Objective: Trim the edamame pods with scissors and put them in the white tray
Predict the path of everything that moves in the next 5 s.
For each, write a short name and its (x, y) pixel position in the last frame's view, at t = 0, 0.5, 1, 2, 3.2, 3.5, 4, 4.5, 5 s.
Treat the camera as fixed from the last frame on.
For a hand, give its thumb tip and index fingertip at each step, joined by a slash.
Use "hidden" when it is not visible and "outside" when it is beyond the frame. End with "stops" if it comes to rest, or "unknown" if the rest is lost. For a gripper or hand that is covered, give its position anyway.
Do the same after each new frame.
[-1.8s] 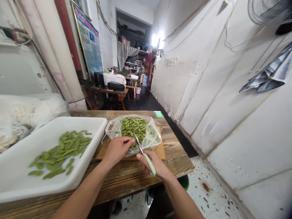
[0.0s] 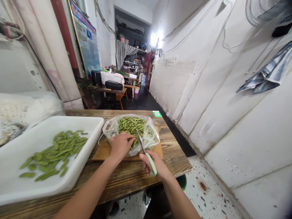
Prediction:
scissors with pale green handles: (146, 154) (141, 154) (140, 154) (141, 155) (140, 154) (144, 152) (144, 153) (144, 153) (142, 154)
left hand: (134, 137)/(134, 139) (131, 136)/(131, 137) (131, 139)/(131, 141) (131, 139)/(130, 144) (133, 137)/(129, 139) (117, 134)/(116, 134) (132, 143)/(133, 146) (130, 135)/(131, 138) (134, 138)/(132, 144)
right hand: (139, 155)/(140, 158) (133, 159)/(134, 158) (133, 160)/(134, 158) (132, 160)/(135, 162) (133, 155)/(132, 160) (136, 154)/(136, 157) (138, 154)/(138, 157) (137, 155)/(138, 158) (135, 156)/(135, 160)

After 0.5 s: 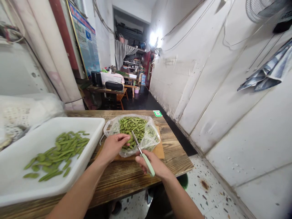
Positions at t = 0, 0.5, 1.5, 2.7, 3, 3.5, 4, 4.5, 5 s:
left hand: (132, 136)/(132, 137) (133, 139)/(133, 141) (132, 139)/(131, 144) (134, 137)/(130, 139) (119, 134)/(117, 134) (133, 143)/(134, 146) (132, 135)/(132, 138) (136, 138)/(133, 143) (130, 135)/(127, 134)
right hand: (135, 158)/(135, 158) (135, 160)/(135, 158) (134, 159)/(137, 162) (135, 155)/(134, 160) stops

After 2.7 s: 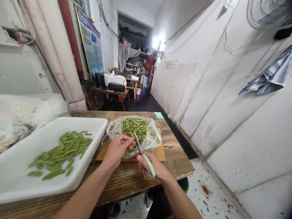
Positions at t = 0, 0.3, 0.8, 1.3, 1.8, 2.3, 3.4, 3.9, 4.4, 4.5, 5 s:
green edamame pod: hidden hidden hidden hidden hidden hidden hidden hidden (133, 143) (132, 143) (128, 138)
left hand: (136, 138)/(132, 140) (121, 135)/(120, 135) (135, 144)/(136, 147) (133, 137)/(134, 139) (138, 140)/(135, 145) (132, 136)/(129, 135) (108, 133)/(108, 129) (132, 144)/(134, 145) (136, 142)/(136, 141) (136, 143)/(136, 142) (132, 139)/(129, 139)
right hand: (137, 156)/(135, 162) (139, 155)/(139, 158) (141, 156)/(140, 158) (140, 157)/(141, 159) (138, 157)/(138, 161) (139, 156)/(138, 162) (142, 152)/(144, 158) (141, 155)/(143, 160) (138, 158)/(139, 160) (138, 158)/(139, 161) (139, 156)/(139, 161)

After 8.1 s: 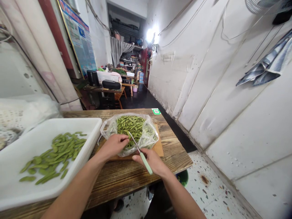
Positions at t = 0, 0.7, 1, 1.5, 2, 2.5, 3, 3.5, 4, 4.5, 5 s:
green edamame pod: hidden hidden hidden hidden hidden hidden (128, 137) (127, 135) (131, 139) (78, 135) hidden
left hand: (131, 140)/(131, 145) (129, 136)/(126, 136) (130, 139)/(127, 139) (125, 139)/(124, 140) (120, 137)/(120, 137) (131, 137)/(133, 135) (131, 138)/(133, 137) (130, 138)/(129, 137) (134, 135)/(131, 139) (82, 133)/(81, 128) (130, 138)/(129, 141)
right hand: (133, 159)/(137, 159) (133, 155)/(137, 159) (131, 157)/(134, 159) (133, 155)/(136, 158) (136, 152)/(138, 156) (137, 155)/(138, 158) (135, 157)/(137, 158) (135, 157)/(138, 159) (135, 155)/(136, 159) (136, 154)/(138, 158) (139, 155)/(140, 157)

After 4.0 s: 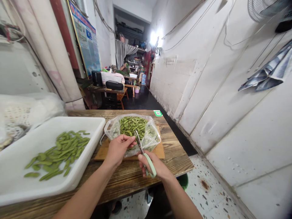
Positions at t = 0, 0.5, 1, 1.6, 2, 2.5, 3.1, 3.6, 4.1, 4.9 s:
green edamame pod: (133, 140) (83, 134) hidden hidden hidden hidden hidden hidden hidden hidden
green edamame pod: hidden hidden hidden (129, 136) (129, 138) (129, 140) (84, 158) (17, 185) stops
left hand: (137, 136)/(133, 140) (87, 132)/(86, 127) (131, 139)/(131, 142) (131, 133)/(125, 135) (132, 135)/(126, 138) (130, 139)/(130, 137) (93, 135)/(91, 132) (123, 144)/(125, 146) (131, 138)/(131, 139) (132, 139)/(132, 139)

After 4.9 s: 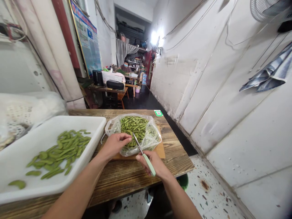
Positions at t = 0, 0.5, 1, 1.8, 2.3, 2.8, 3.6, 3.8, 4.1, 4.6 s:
green edamame pod: hidden hidden hidden hidden hidden hidden (131, 142) (131, 143) (130, 134) (133, 137)
left hand: (133, 138)/(133, 139) (131, 135)/(129, 134) (133, 138)/(130, 137) (128, 147)/(126, 147) (131, 138)/(130, 139) (130, 145)/(132, 147) (134, 142)/(134, 142) (134, 142)/(134, 143) (133, 136)/(131, 136) (134, 137)/(131, 139)

